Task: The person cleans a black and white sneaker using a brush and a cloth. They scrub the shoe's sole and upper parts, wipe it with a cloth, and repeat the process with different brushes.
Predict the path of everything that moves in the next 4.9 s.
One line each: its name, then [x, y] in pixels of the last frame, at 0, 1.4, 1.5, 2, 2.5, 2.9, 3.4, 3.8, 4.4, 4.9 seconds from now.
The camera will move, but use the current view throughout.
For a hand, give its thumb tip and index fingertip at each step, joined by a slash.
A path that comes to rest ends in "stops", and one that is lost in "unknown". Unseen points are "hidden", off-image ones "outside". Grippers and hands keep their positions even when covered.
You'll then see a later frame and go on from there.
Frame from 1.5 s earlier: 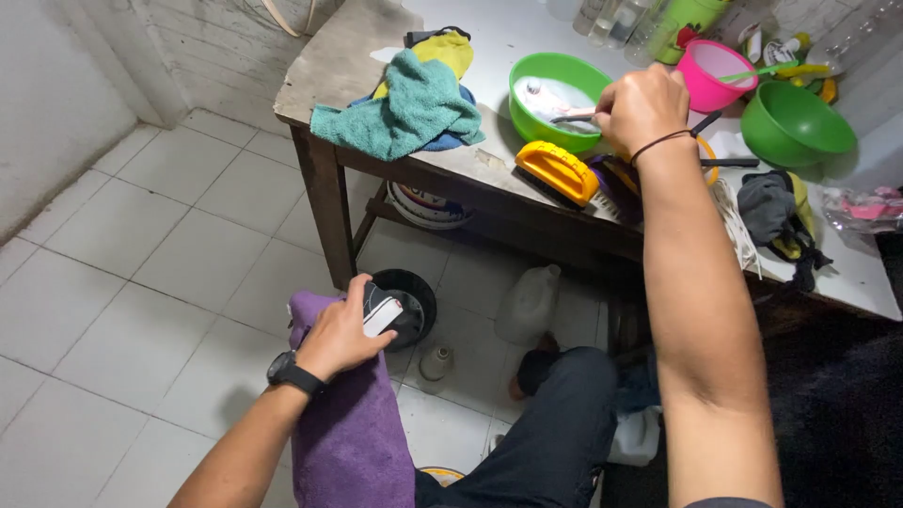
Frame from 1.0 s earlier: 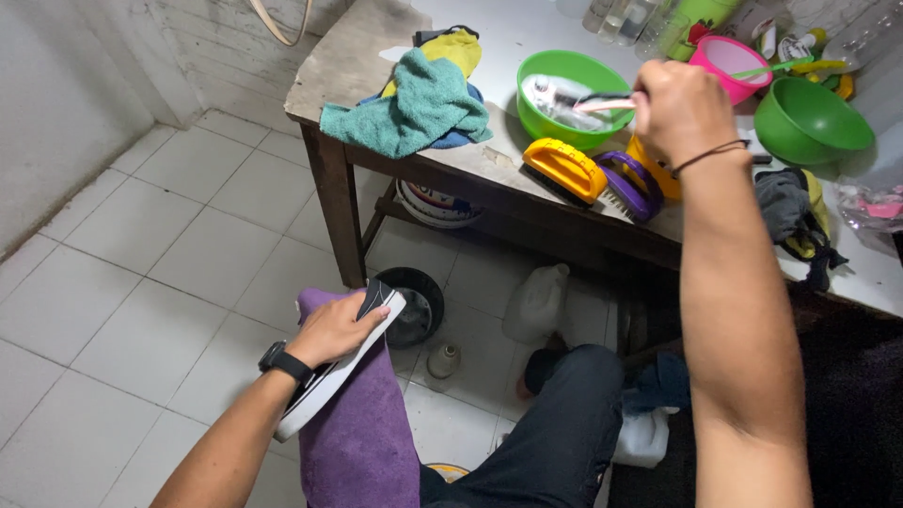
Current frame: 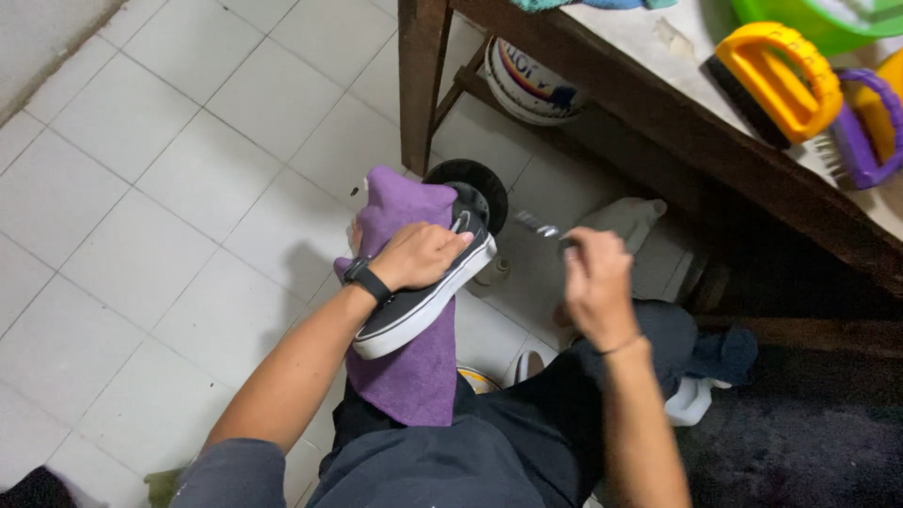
small black-handled brush: [557, 237] [494, 283] [529, 254] [522, 259] [516, 258] [523, 251] [525, 254] [496, 275] [490, 286] [513, 268]
left hand: [465, 235]/[432, 264] [481, 241]/[448, 266] [479, 239]/[447, 266] [480, 240]/[448, 265] [483, 243]/[449, 268] [482, 242]/[448, 266] [482, 243]/[447, 267] [478, 243]/[444, 268] [479, 240]/[447, 269] [482, 244]/[452, 268]
right hand: [576, 255]/[566, 239] [483, 261]/[501, 280] [527, 238]/[535, 254] [513, 241]/[524, 259] [502, 244]/[515, 260] [513, 233]/[524, 250] [518, 238]/[527, 253] [481, 258]/[499, 275] [474, 268]/[490, 285] [505, 250]/[513, 266]

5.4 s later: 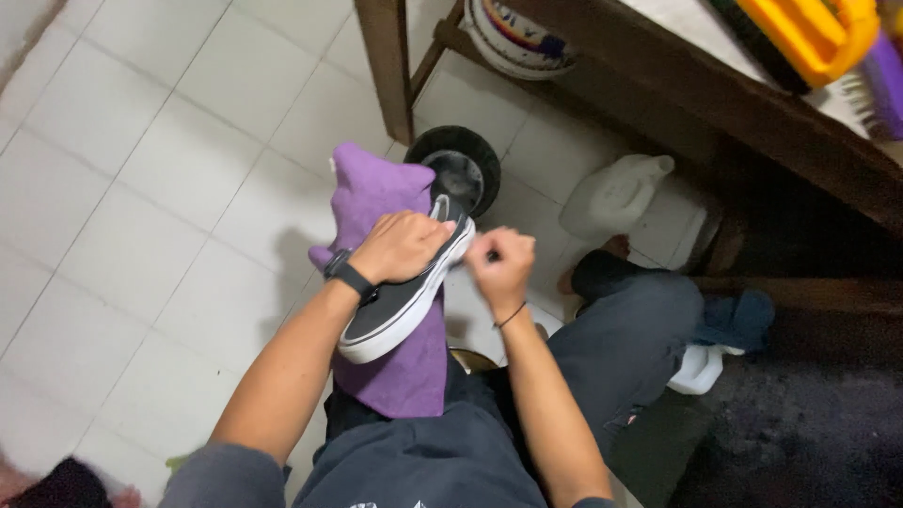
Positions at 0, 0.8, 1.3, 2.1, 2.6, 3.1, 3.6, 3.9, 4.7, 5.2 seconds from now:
small black-handled brush: [488, 255] [469, 273] [461, 278] [492, 247] [458, 283] [455, 288] [484, 260] [469, 268] [479, 262] [489, 249]
right hand: [478, 238]/[483, 256] [454, 256]/[468, 273] [450, 256]/[466, 276] [486, 227]/[493, 244] [444, 264]/[455, 279] [444, 270]/[456, 287] [488, 237]/[486, 256] [457, 246]/[464, 265] [480, 237]/[481, 257] [492, 223]/[488, 246]

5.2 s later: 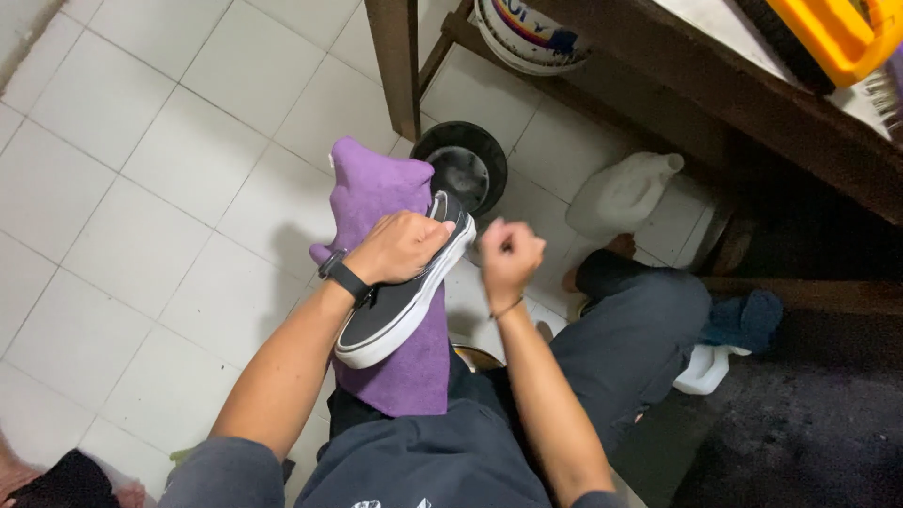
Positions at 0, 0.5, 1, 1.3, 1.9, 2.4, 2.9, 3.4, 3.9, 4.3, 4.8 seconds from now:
black and white sneaker: [406, 288] [406, 287] [404, 288] [406, 289] [407, 288] [405, 289] [409, 288] [410, 287] [408, 289] [405, 289] [382, 297]
small black-handled brush: [497, 247] [492, 246] [489, 247] [496, 242] [500, 240] [500, 241] [499, 245] [493, 248] [498, 246] [474, 272] [858, 225]
left hand: [451, 226]/[416, 252] [452, 226]/[416, 250] [450, 230]/[413, 252] [452, 230]/[414, 252] [457, 232]/[423, 255] [454, 233]/[420, 256] [458, 229]/[422, 255] [458, 230]/[420, 254] [457, 230]/[418, 253] [456, 232]/[422, 254] [412, 223]/[400, 259]
right hand: [500, 221]/[496, 243] [488, 223]/[488, 244] [485, 225]/[486, 244] [496, 218]/[493, 238] [498, 218]/[499, 236] [497, 219]/[497, 237] [498, 225]/[496, 241] [493, 228]/[493, 247] [502, 223]/[499, 239] [470, 248]/[469, 270] [883, 260]/[866, 245]

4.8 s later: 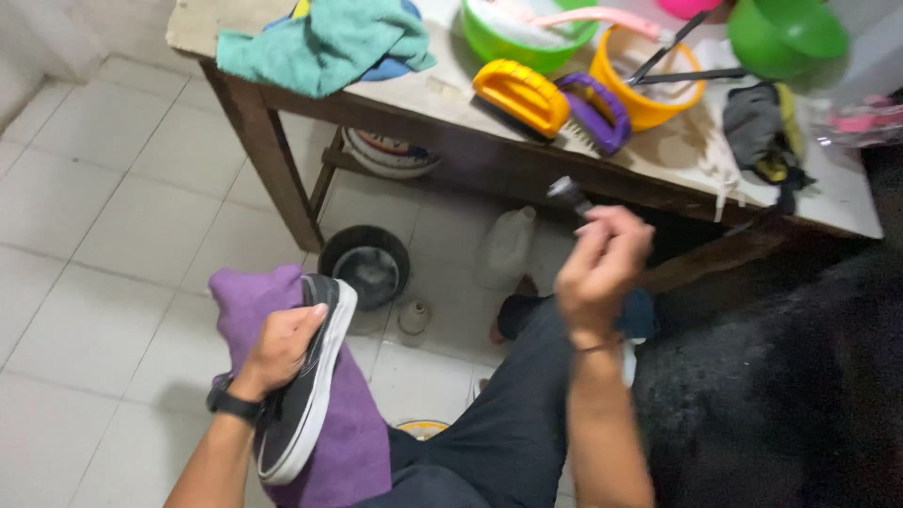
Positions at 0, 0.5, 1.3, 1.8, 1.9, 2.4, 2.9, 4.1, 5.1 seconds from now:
black and white sneaker: [308, 381] [348, 323] [226, 328] [248, 329] [229, 334] [241, 326] [281, 324] [258, 316] [346, 275]
small black-handled brush: [583, 206] [657, 65] hidden hidden hidden hidden hidden [688, 85] [676, 81]
teal cloth: [327, 47] [327, 47] [358, 162] [286, 303] [314, 320] [287, 278] [374, 311] [412, 352] [394, 41]
left hand: [320, 307]/[317, 342] [333, 291]/[342, 285] [234, 336]/[230, 343] [284, 345]/[283, 334] [261, 330]/[244, 316] [296, 335]/[302, 304] [281, 342]/[275, 322] [145, 285]/[188, 244] [355, 272]/[365, 260]
right hand: [603, 221]/[592, 216] [659, 62]/[650, 56] [362, 145]/[368, 152] [279, 298]/[251, 279] [284, 352]/[307, 324] [297, 306]/[280, 268] [374, 331]/[385, 304] [403, 340]/[404, 335] [681, 84]/[673, 85]

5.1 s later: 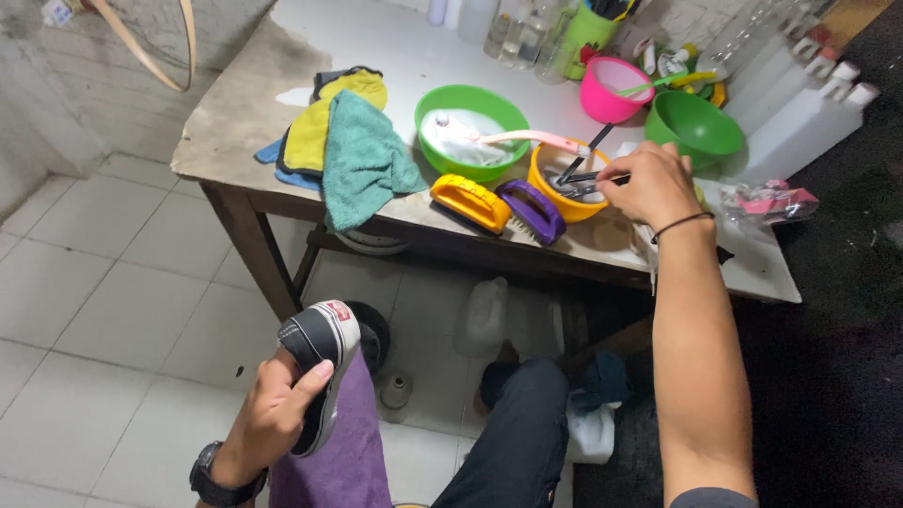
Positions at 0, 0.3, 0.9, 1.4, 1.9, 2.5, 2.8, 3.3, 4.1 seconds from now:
black and white sneaker: [319, 367] [338, 355] [310, 352] [313, 383] [314, 397] [317, 402] [317, 405] [320, 411] [319, 425]
small black-handled brush: [600, 181] [596, 172] [644, 183] [540, 275] [441, 344] [434, 362] [417, 390] [425, 374] [414, 382]
left hand: [326, 364]/[337, 350] [339, 370]/[345, 347] [359, 362]/[250, 318] [354, 393]/[328, 345] [378, 393]/[361, 357] [388, 399]/[370, 367] [384, 409]/[367, 377] [383, 421]/[371, 385] [375, 454]/[356, 416]
right hand: [604, 183]/[599, 183] [598, 180]/[599, 176] [650, 193]/[641, 182] [556, 281]/[547, 276] [434, 328]/[448, 342] [432, 341]/[446, 361] [418, 364]/[432, 385] [422, 357]/[435, 373] [405, 366]/[421, 382]

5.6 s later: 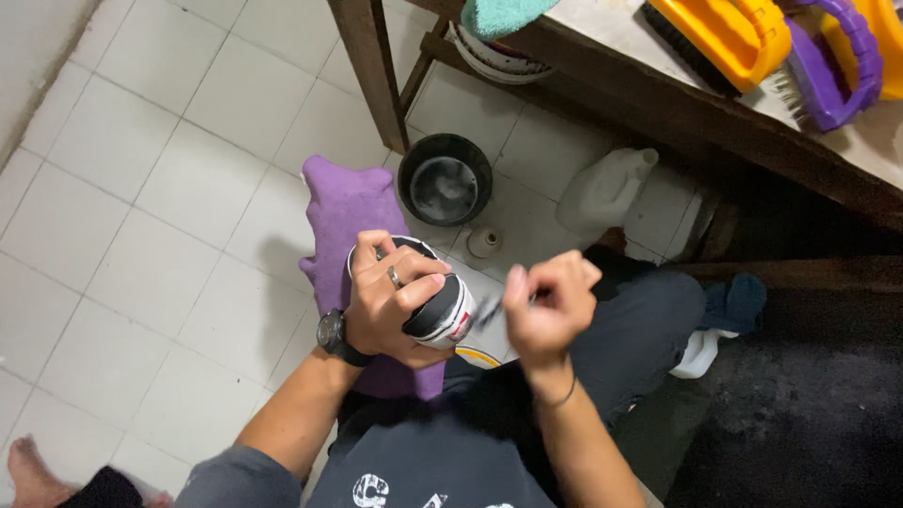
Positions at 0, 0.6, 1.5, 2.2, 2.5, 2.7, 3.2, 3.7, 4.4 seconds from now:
black and white sneaker: [419, 292] [427, 281] [436, 252] [434, 260] stops
small black-handled brush: [519, 301] [510, 330] [527, 274] [576, 261] [537, 288] [545, 285] [533, 285] [544, 282] [536, 282]
left hand: [469, 337]/[444, 286] [482, 317]/[462, 268] [522, 275]/[506, 210] [503, 274]/[505, 224] [518, 280]/[510, 230] [520, 283]/[506, 226] stops
right hand: [513, 267]/[526, 294] [511, 292]/[524, 320] [533, 254]/[535, 280] [590, 241]/[583, 265] [525, 264]/[525, 289] [531, 264]/[532, 287] [533, 264]/[530, 288] [544, 255]/[537, 285] [541, 260]/[540, 288]

